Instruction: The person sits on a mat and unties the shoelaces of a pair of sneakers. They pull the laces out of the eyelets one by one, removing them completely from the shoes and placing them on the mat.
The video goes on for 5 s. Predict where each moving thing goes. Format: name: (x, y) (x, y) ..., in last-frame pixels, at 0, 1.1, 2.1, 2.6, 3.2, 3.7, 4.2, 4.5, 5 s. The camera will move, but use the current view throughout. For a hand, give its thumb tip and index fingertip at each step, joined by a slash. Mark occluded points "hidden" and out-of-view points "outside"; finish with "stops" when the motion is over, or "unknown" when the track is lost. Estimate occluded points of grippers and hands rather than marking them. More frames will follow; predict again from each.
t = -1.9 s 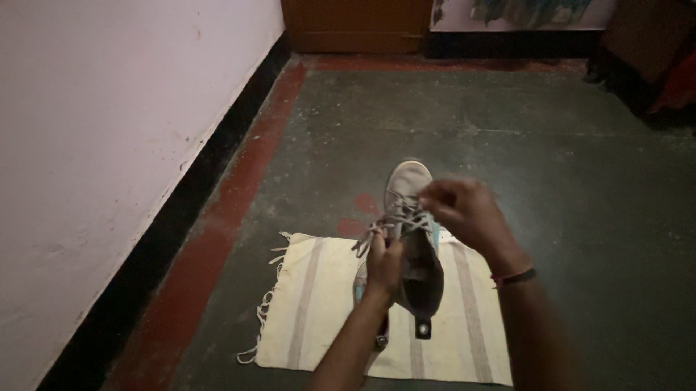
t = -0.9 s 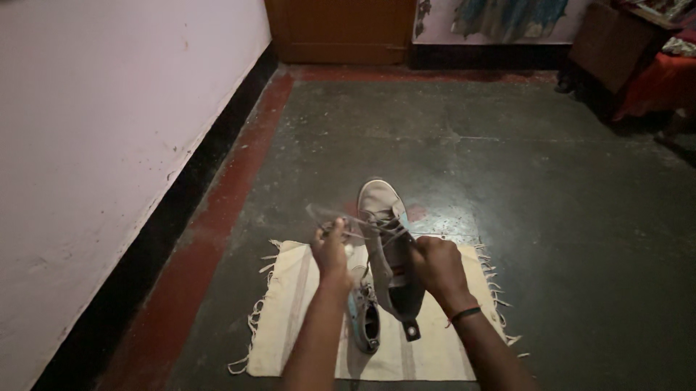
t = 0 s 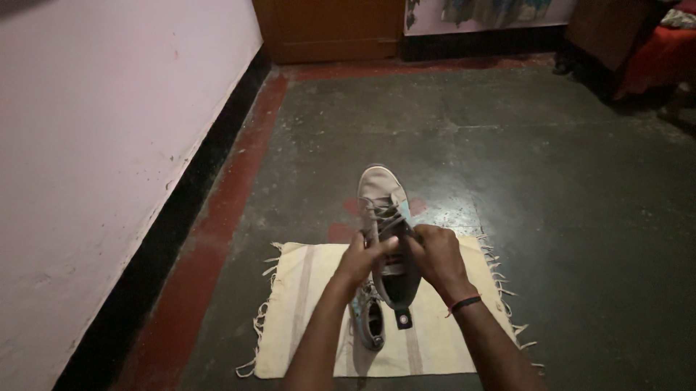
grey shoelace: (384, 217) (388, 216) (389, 214) (405, 214) (388, 211) (408, 215) (388, 211) stops
left hand: (397, 237)/(389, 228) (385, 237)/(384, 218) (381, 234)/(380, 216) (379, 234)/(376, 215) (381, 235)/(374, 217) (378, 232)/(372, 213) (382, 238)/(370, 220) (375, 231)/(373, 213) (382, 237)/(373, 218)
right hand: (407, 236)/(417, 243) (393, 234)/(392, 231) (390, 236)/(390, 228) (469, 196)/(464, 198) (392, 237)/(391, 232) (474, 195)/(474, 194) (393, 234)/(396, 232) (432, 208)/(445, 197) (409, 231)/(417, 229)

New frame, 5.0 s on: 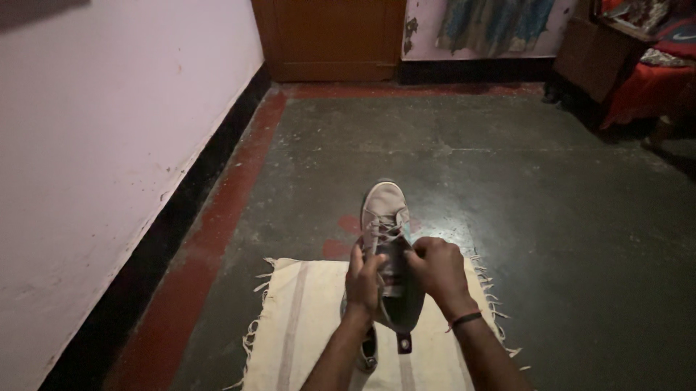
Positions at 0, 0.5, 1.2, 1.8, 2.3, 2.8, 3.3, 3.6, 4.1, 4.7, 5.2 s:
grey shoelace: (387, 230) (378, 231) (377, 236) (376, 232) (365, 231) (377, 225) (364, 229) (380, 229) (380, 230) (384, 232) (387, 235)
left hand: (380, 257)/(371, 237) (365, 241)/(362, 237) (371, 249)/(373, 243) (356, 229)/(368, 234) (312, 223)/(315, 234) (374, 246)/(378, 237) (305, 226)/(307, 225) (378, 243)/(377, 236) (361, 225)/(356, 228) (360, 233)/(360, 232) (383, 265)/(362, 274)

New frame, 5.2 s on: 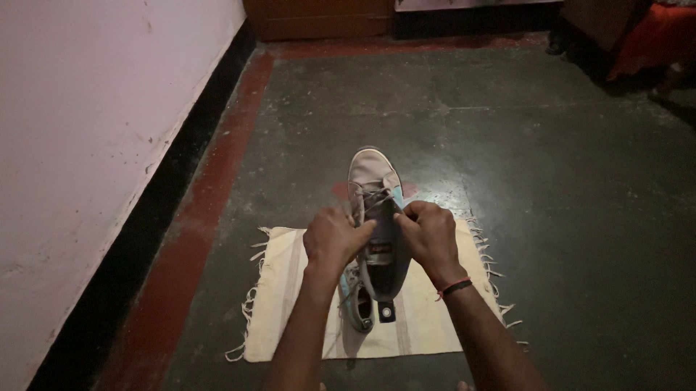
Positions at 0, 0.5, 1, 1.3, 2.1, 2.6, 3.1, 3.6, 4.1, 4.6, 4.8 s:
grey sneaker: (380, 226) (393, 232) (392, 242) (373, 235) (380, 233) (380, 236) (379, 233) (381, 237) (371, 230) (381, 241) (384, 242)
grey shoelace: (374, 198) (385, 200) (380, 209) (381, 208) (387, 205) (371, 206) (393, 206) (372, 207) (374, 198) (375, 210) (378, 213)
left hand: (371, 228)/(351, 238) (372, 223)/(364, 224) (369, 230)/(364, 237) (353, 227)/(348, 237) (358, 225)/(353, 234) (357, 227)/(354, 238) (357, 225)/(352, 237) (359, 230)/(356, 240) (348, 224)/(346, 232) (359, 234)/(358, 239) (362, 237)/(361, 242)
right hand: (398, 215)/(403, 217) (391, 212)/(398, 203) (390, 212)/(392, 209) (412, 201)/(413, 192) (434, 185)/(435, 186) (369, 228)/(367, 220) (450, 185)/(453, 179) (379, 215)/(380, 214) (411, 197)/(413, 196) (378, 233)/(377, 218) (377, 234)/(375, 226)

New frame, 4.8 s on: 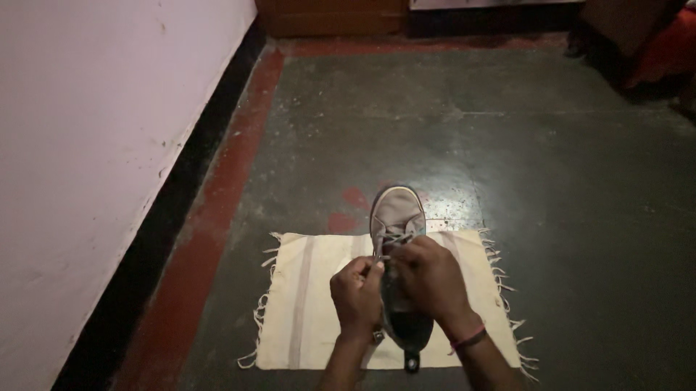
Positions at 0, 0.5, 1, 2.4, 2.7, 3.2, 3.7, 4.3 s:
grey sneaker: (400, 269) (389, 268) (395, 274) (392, 278) (388, 283) stops
grey shoelace: (395, 240) (396, 238) (391, 241) (389, 242) (379, 240) (382, 244) (375, 243) (382, 247)
left hand: (378, 264)/(376, 268) (365, 262)/(363, 270) (374, 269)/(372, 278) (378, 253)/(376, 242) (380, 254)/(376, 246) (389, 257)/(381, 253) (352, 240)/(349, 236) (384, 262)/(378, 254)
right hand: (394, 262)/(392, 253) (441, 244)/(445, 227) (407, 265)/(419, 258) (407, 259)/(411, 258) (400, 264)/(405, 264) stops

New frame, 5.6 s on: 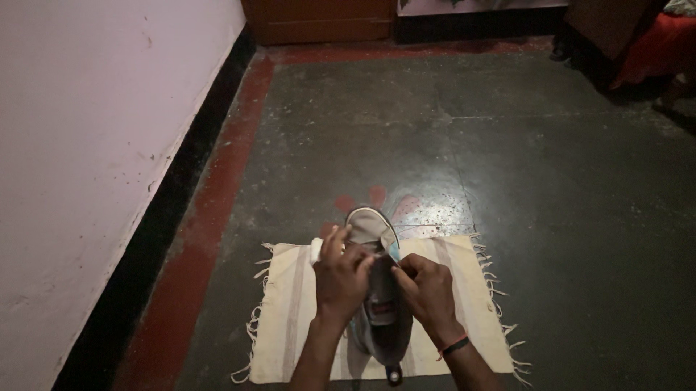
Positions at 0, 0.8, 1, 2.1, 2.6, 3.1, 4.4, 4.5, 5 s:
grey shoelace: (375, 252) (373, 247) (357, 245) (351, 264) (377, 252) (369, 252) (384, 255) (385, 255) (391, 256)
left hand: (370, 260)/(365, 256) (368, 260)/(362, 256) (328, 238)/(328, 239) (282, 238)/(283, 234) (367, 253)/(361, 251) (363, 258)/(348, 261) (380, 270)/(371, 251) (378, 270)/(371, 251) (370, 266)/(366, 252)
right hand: (396, 266)/(401, 269) (397, 266)/(402, 268) (399, 264)/(403, 265) (401, 262)/(405, 264) (399, 263)/(403, 265) (401, 262)/(405, 264) (384, 269)/(387, 264) (388, 265)/(391, 261) (414, 251)/(418, 236)

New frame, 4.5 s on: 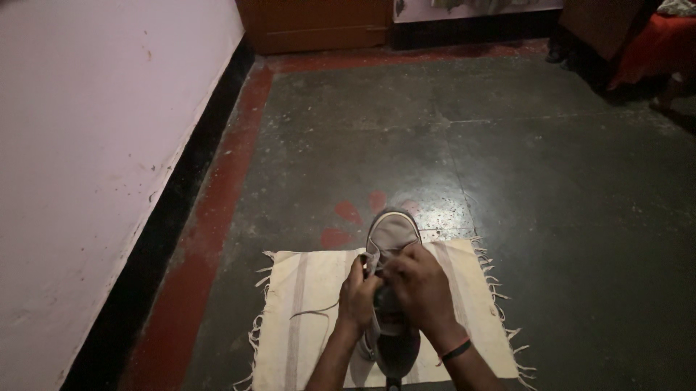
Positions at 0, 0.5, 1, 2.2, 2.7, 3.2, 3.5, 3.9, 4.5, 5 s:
grey sneaker: (394, 293) (384, 290) (391, 295) (390, 295) (391, 295) (389, 295) (385, 294) (388, 295) (380, 290) (388, 289)
grey shoelace: (385, 261) (391, 262) (383, 260) (390, 258) (386, 261) (390, 258) (411, 252) (383, 258) (400, 267) (385, 254)
right hand: (389, 271)/(391, 267) (414, 257)/(418, 241) (384, 278)/(382, 270) (418, 249)/(416, 248) (389, 269)/(392, 256) (415, 248)/(416, 248) (458, 237)/(456, 232) (382, 274)/(382, 266) (403, 259)/(422, 242) (401, 266)/(410, 262)

